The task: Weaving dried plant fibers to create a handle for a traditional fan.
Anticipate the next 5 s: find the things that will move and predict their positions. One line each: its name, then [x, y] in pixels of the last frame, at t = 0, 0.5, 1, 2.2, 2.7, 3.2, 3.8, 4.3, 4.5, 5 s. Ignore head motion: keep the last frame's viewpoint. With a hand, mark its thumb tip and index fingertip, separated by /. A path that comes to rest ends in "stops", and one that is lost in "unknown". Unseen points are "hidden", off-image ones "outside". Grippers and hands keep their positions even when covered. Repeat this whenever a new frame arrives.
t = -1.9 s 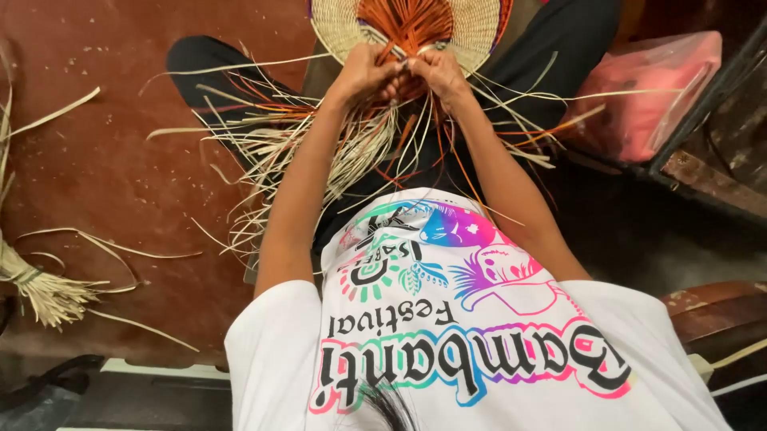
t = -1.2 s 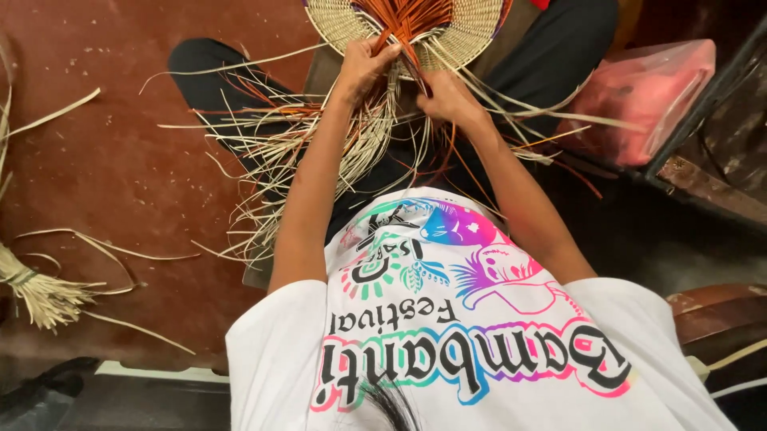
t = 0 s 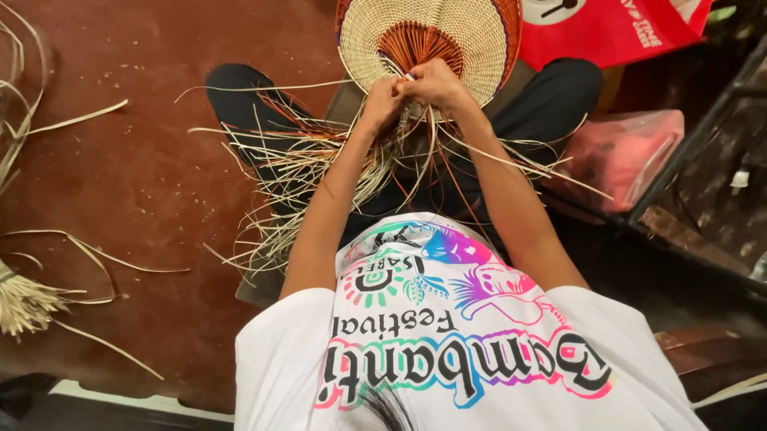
left hand: [420, 84]/[412, 100] [412, 83]/[410, 91] [407, 75]/[402, 92] [413, 81]/[393, 96] [414, 86]/[401, 98] [417, 78]/[393, 96] [419, 91]/[405, 96] [419, 92]/[403, 99] [418, 110]/[406, 90] [408, 106]/[398, 107]
right hand: [399, 88]/[403, 94] outside/[430, 24] [426, 97]/[428, 98] [418, 94]/[424, 97] [420, 76]/[416, 75] [454, 71]/[456, 89] [429, 107]/[435, 118] [396, 134]/[398, 135] [374, 148]/[380, 146] [408, 113]/[417, 121]

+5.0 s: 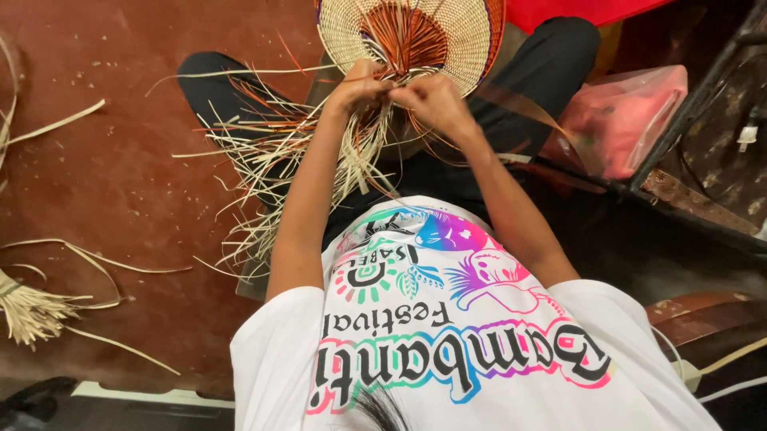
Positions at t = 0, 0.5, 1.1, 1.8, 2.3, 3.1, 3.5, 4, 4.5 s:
woven straw fan with orange center and loose fibers: [404, 32] [402, 29] [403, 33] [399, 34] [403, 31] [390, 32] [393, 35] [390, 37] [385, 39]
left hand: [396, 86]/[386, 87] [390, 84]/[394, 81] [402, 85]/[395, 87] [393, 70]/[392, 80] [394, 76]/[397, 78] [380, 80]/[383, 89] [376, 82]/[377, 82] [374, 84]/[383, 92] [354, 95]/[340, 88]
right hand: [396, 95]/[406, 103] [388, 70]/[392, 65] [439, 70]/[427, 67] [401, 75]/[408, 87] [401, 90]/[401, 100] [393, 86]/[391, 83] [385, 80]/[394, 84] stops

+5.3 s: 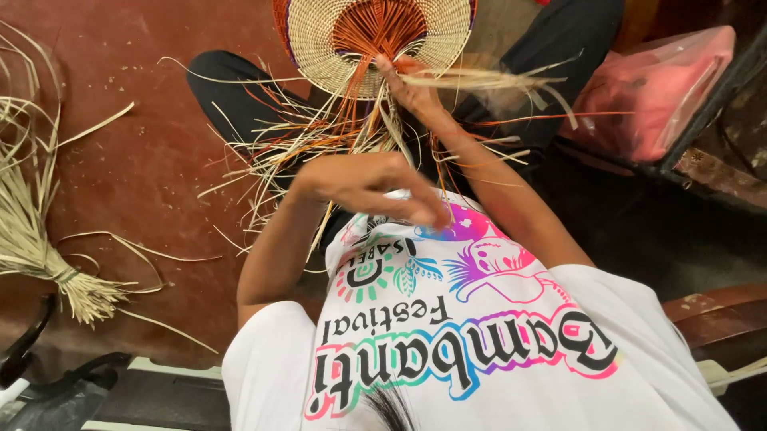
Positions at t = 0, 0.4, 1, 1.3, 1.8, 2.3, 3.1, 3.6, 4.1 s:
left hand: [420, 215]/[437, 216] [410, 88]/[392, 32] [364, 23]/[353, 29] [360, 66]/[363, 84] [364, 79]/[369, 88] [355, 95]/[361, 100] [364, 66]/[363, 75] [407, 94]/[402, 95] [433, 110]/[425, 112]
right hand: [413, 61]/[419, 63] [412, 64]/[408, 68] [379, 60]/[394, 79] [382, 60]/[388, 87] [382, 59]/[390, 98] [364, 67]/[384, 75] [382, 58]/[393, 65] [384, 56]/[400, 65] [397, 78]/[407, 71]

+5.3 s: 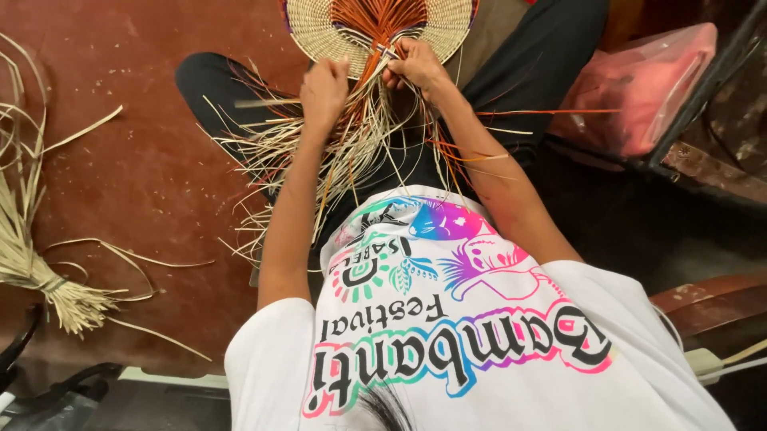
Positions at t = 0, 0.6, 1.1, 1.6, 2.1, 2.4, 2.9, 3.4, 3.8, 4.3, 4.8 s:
left hand: [344, 55]/[339, 80] [375, 64]/[359, 53] [364, 65]/[360, 60] [370, 58]/[365, 64] [373, 61]/[368, 66] [369, 74]/[361, 72] [370, 71]/[375, 77] [377, 72]/[378, 74] [381, 72]/[381, 72] stops
right hand: [390, 63]/[388, 58] [384, 60]/[383, 61] [382, 56]/[396, 69] [383, 57]/[384, 67] [382, 59]/[393, 72] [381, 61]/[392, 72] [381, 60]/[392, 72] [382, 58]/[390, 71] [384, 51]/[399, 70] [393, 74]/[386, 74] [393, 74]/[397, 72]

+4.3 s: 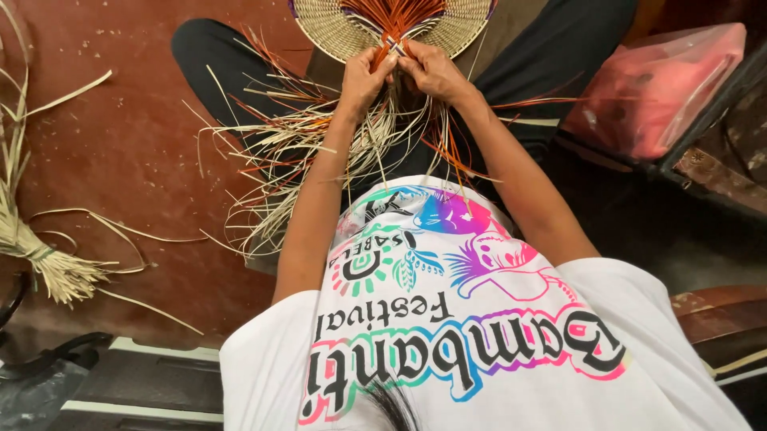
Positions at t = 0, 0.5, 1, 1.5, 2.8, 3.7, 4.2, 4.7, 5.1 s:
left hand: [395, 60]/[396, 60] [395, 63]/[396, 61] [394, 58]/[394, 65] [395, 55]/[396, 69] [395, 56]/[393, 75] [407, 50]/[390, 76] [397, 34]/[381, 61] stops
right hand: [403, 63]/[395, 63] [403, 64]/[408, 62] [405, 69]/[407, 71] [404, 25]/[392, 19] [413, 70]/[420, 68] outside/[428, 12] [414, 58]/[420, 65] outside [420, 37]/[420, 14]

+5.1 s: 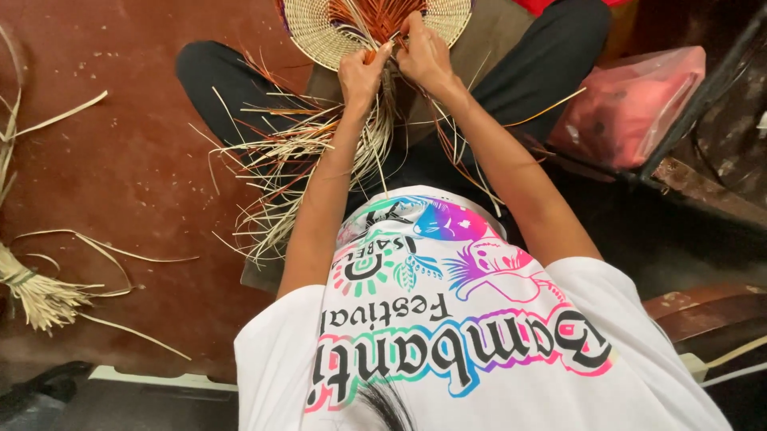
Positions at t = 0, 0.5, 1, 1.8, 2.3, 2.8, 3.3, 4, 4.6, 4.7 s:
left hand: [388, 47]/[373, 72] [390, 48]/[378, 67] [391, 51]/[372, 70] [394, 53]/[381, 68] [393, 73]/[386, 81] [389, 78]/[389, 77] [387, 77]/[390, 74] [389, 78]/[392, 72] [390, 71]/[390, 69] [388, 69]/[389, 71]
right hand: [410, 50]/[409, 29] [403, 41]/[407, 40] [407, 69]/[410, 73] [382, 90]/[377, 99] [368, 98]/[363, 111] [414, 47]/[415, 54] [403, 68]/[400, 72] [404, 69]/[401, 77] [396, 47]/[418, 76] [388, 64]/[400, 81]

